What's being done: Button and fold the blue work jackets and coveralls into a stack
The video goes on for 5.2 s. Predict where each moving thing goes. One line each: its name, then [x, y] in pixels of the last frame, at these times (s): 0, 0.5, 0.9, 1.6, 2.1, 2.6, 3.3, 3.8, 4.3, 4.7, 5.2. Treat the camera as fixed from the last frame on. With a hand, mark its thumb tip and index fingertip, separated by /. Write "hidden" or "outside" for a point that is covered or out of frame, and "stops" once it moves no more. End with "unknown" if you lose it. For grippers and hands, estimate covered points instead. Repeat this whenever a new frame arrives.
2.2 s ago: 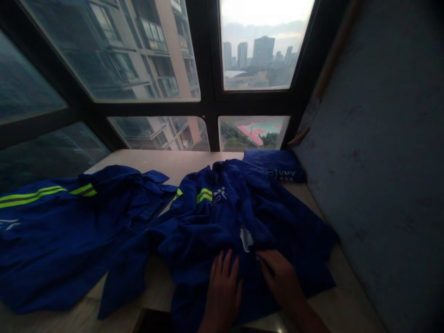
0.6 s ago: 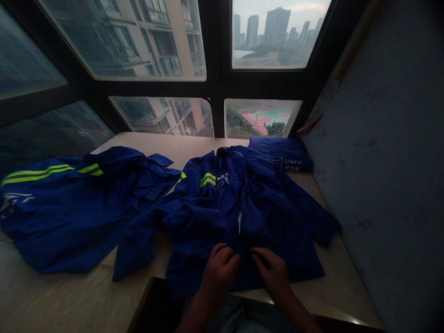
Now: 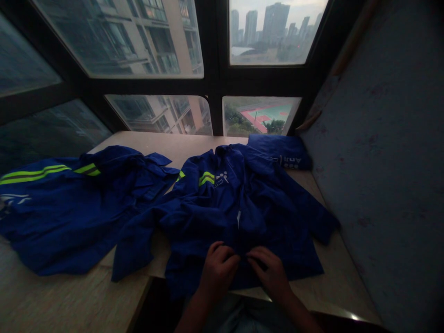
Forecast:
blue work jacket with neon stripes: [239, 213] [239, 213] [238, 215] [236, 219] [225, 227] [229, 218] [224, 216] [221, 216] [215, 218] [217, 220] [219, 219]
left hand: [234, 259]/[241, 260] [237, 260]/[242, 254] [238, 260]/[244, 258] [241, 288]/[241, 291] [206, 205]/[209, 201] [208, 172]/[210, 171] [211, 161]/[212, 159] [214, 164]/[211, 164] [214, 169]/[211, 168] [216, 169]/[214, 167] [219, 172]/[216, 175]

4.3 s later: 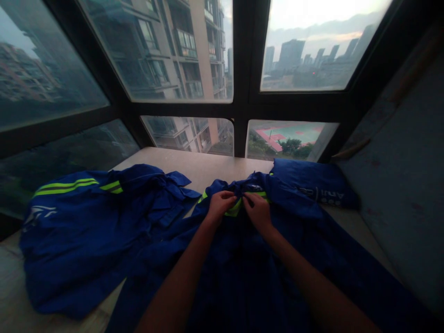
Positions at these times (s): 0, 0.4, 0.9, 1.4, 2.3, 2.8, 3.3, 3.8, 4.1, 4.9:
blue work jacket with neon stripes: [239, 263] [242, 265] [244, 264] [246, 264] [254, 274] [254, 276] [259, 286] [259, 286] [262, 288] [261, 293]
left hand: [240, 197]/[236, 196] [242, 197]/[239, 195] [245, 201]/[240, 204] [253, 229]/[254, 227] [208, 239]/[213, 238] [225, 221]/[220, 220] [218, 221]/[217, 224] [229, 227]/[225, 224] [219, 220]/[225, 219] [226, 230]/[225, 233]
right hand: [245, 198]/[241, 194] [244, 202]/[242, 200] [247, 216]/[241, 203] [257, 186]/[254, 192] [290, 238]/[290, 241] [279, 217]/[275, 215] [293, 213]/[286, 208] [283, 229]/[282, 230] [304, 207]/[299, 209] [290, 229]/[287, 236]

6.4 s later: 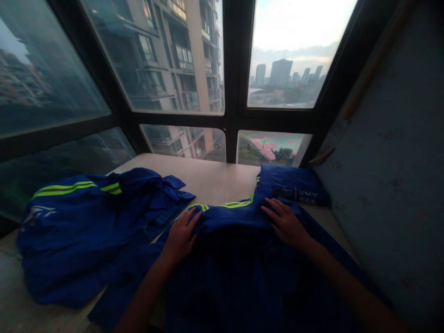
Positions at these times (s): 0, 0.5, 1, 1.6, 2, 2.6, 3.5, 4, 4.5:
blue work jacket with neon stripes: [239, 268] [237, 247] [229, 223] [233, 239] [231, 240] [234, 247] [237, 249] [238, 248] [234, 248]
left hand: [193, 234]/[202, 215] [190, 182]/[187, 185] [207, 157]/[204, 156] [203, 266]/[206, 246] [204, 243]/[206, 229] [223, 249]/[229, 238] [223, 235]/[225, 231] [236, 244]/[238, 238] [183, 260]/[182, 244]
right hand: [277, 222]/[262, 209] [272, 170]/[273, 169] [247, 145]/[247, 140] [262, 274]/[254, 256] [266, 254]/[260, 243] [230, 298]/[223, 273] [248, 281]/[243, 266] [243, 298]/[231, 277] [257, 323]/[242, 293]

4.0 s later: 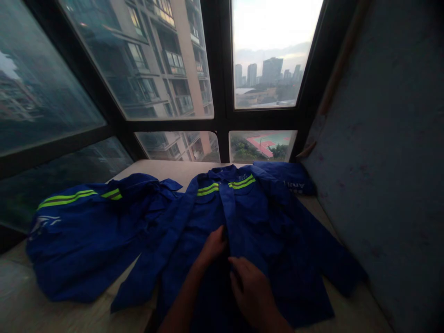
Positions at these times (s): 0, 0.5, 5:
blue work jacket with neon stripes: [231, 239] [228, 239] [225, 226]
left hand: [230, 235]/[232, 231] [183, 254]/[181, 241] [174, 271]/[185, 260]
right hand: [235, 278]/[225, 263] [250, 301]/[236, 276] [285, 271]/[273, 264]

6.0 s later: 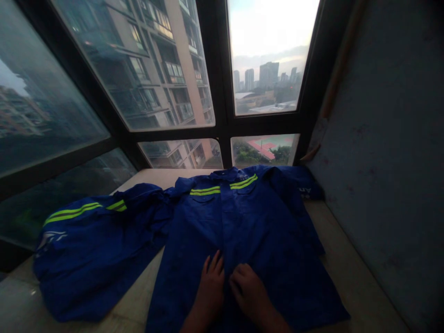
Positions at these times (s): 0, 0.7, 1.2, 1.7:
blue work jacket with neon stripes: [229, 240] [229, 238] [231, 233] [229, 230]
left hand: [218, 281]/[233, 261] [210, 273]/[218, 256] [228, 211]/[224, 202] [226, 210]/[222, 202]

